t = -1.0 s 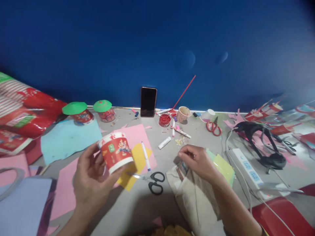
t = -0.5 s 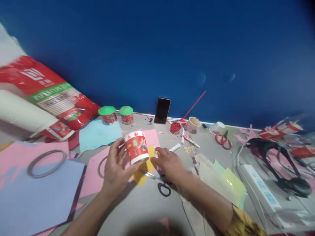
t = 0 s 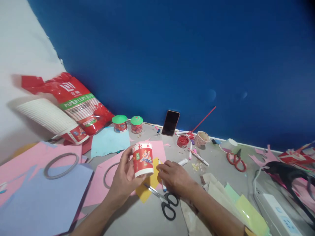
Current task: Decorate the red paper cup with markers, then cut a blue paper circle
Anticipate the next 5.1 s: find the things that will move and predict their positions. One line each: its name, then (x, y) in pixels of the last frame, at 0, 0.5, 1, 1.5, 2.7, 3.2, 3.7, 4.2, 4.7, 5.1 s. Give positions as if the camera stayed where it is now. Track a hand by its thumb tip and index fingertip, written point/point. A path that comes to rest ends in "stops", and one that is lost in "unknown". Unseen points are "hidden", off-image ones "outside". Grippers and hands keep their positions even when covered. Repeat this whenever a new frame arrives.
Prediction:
red printed paper cup: (143, 159) (144, 161) (148, 161) (151, 162) (155, 165) (157, 171) (159, 175) stops
white marker with blue end: (162, 177) (177, 164) (193, 170) hidden (194, 178) (188, 191) (182, 203) (179, 202) (179, 207) (178, 208)
left hand: (145, 171)/(134, 148) (147, 175)/(136, 148) (148, 174)/(140, 149) (150, 174)/(145, 150) (150, 177)/(152, 151) (155, 181)/(157, 155) (157, 185)/(160, 160) (155, 187)/(162, 160) stops
right hand: (163, 177)/(160, 180) (176, 167)/(173, 165) (191, 159)/(190, 166) unknown

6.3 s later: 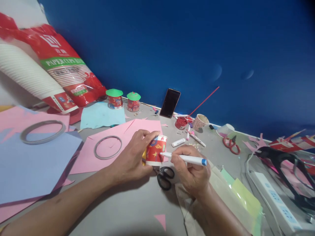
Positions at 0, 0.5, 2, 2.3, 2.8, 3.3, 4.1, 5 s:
white marker with blue end: (184, 158) (185, 158) (189, 155) (190, 155) (189, 156) (189, 155) (188, 159) (182, 167)
right hand: (176, 153)/(172, 160) (177, 152)/(174, 160) (182, 151)/(177, 159) (182, 150)/(178, 159) (181, 151)/(177, 159) (181, 151)/(177, 159) (179, 154)/(176, 165) (174, 161)/(170, 171)

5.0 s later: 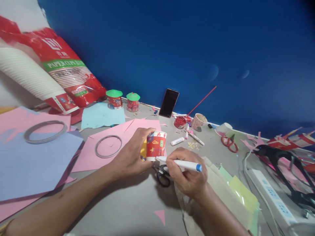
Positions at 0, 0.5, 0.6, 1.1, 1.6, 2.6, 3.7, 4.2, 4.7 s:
white marker with blue end: (179, 163) (175, 163) (175, 163) (180, 160) (183, 159) (178, 159) (186, 154) (184, 155) (181, 157)
right hand: (171, 158)/(167, 166) (166, 158)/(164, 166) (167, 157)/(164, 166) (172, 155)/(169, 163) (176, 153)/(172, 162) (170, 155)/(166, 162) (177, 150)/(175, 158) (176, 150)/(172, 157) (174, 152)/(171, 161)

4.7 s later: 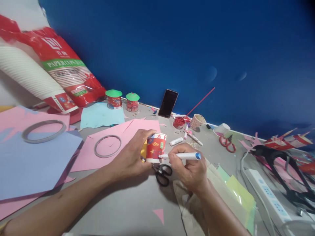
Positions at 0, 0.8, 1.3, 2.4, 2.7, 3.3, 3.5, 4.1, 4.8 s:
red printed paper cup: (156, 148) (156, 148) (156, 147) (156, 142) (155, 140) (154, 148) (157, 147) (154, 141) (154, 142)
white marker with blue end: (180, 156) (182, 154) (181, 156) (191, 145) (180, 137) (167, 141) (172, 138) (192, 149) (182, 138)
left hand: (156, 158)/(159, 137) (156, 159)/(158, 136) (156, 158)/(157, 134) (156, 156)/(152, 131) (159, 157)/(153, 130) (152, 159)/(156, 129) (150, 158)/(154, 128) (156, 158)/(149, 129) (159, 161)/(151, 131)
right hand: (173, 152)/(170, 161) (175, 149)/(171, 157) (173, 152)/(171, 162) (181, 144)/(178, 137) (159, 155)/(173, 128) (155, 162)/(159, 135) (157, 159)/(166, 131) (181, 146)/(179, 149) (161, 156)/(174, 128)

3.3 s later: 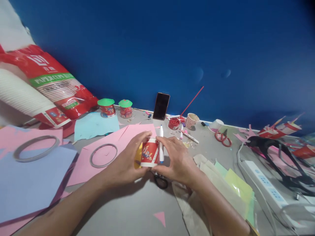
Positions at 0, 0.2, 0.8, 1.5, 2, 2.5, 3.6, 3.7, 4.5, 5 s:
red printed paper cup: (150, 152) (152, 151) (149, 146) (149, 146) (151, 148) (152, 151) stops
white marker with blue end: (161, 144) (166, 140) (184, 149) (175, 139) (168, 140) (180, 154) (174, 159) (175, 159) (179, 154) (183, 152)
right hand: (152, 166)/(153, 139) (153, 163)/(159, 134) (174, 147)/(172, 151) (156, 159)/(167, 131) (152, 164)/(162, 132) (170, 151)/(166, 155) (166, 157)/(164, 165) (166, 157)/(164, 165) (171, 151)/(169, 159) (175, 149)/(173, 159)

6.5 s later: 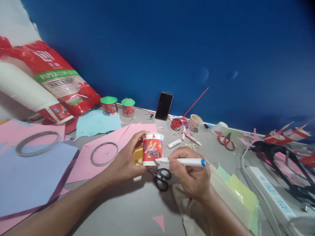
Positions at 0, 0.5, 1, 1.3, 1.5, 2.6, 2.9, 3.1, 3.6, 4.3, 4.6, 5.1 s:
white marker with blue end: (181, 161) (178, 164) (185, 160) (189, 157) (182, 161) (185, 157) (188, 155) (184, 156) (182, 156) (181, 159) (184, 157) (182, 158)
right hand: (172, 157)/(169, 166) (168, 160)/(164, 168) (175, 155)/(173, 165) (178, 153)/(176, 161) (174, 155)/(170, 164) (177, 152)/(174, 163) (178, 150)/(176, 158) (176, 152)/(173, 161) (174, 153)/(172, 163) stops

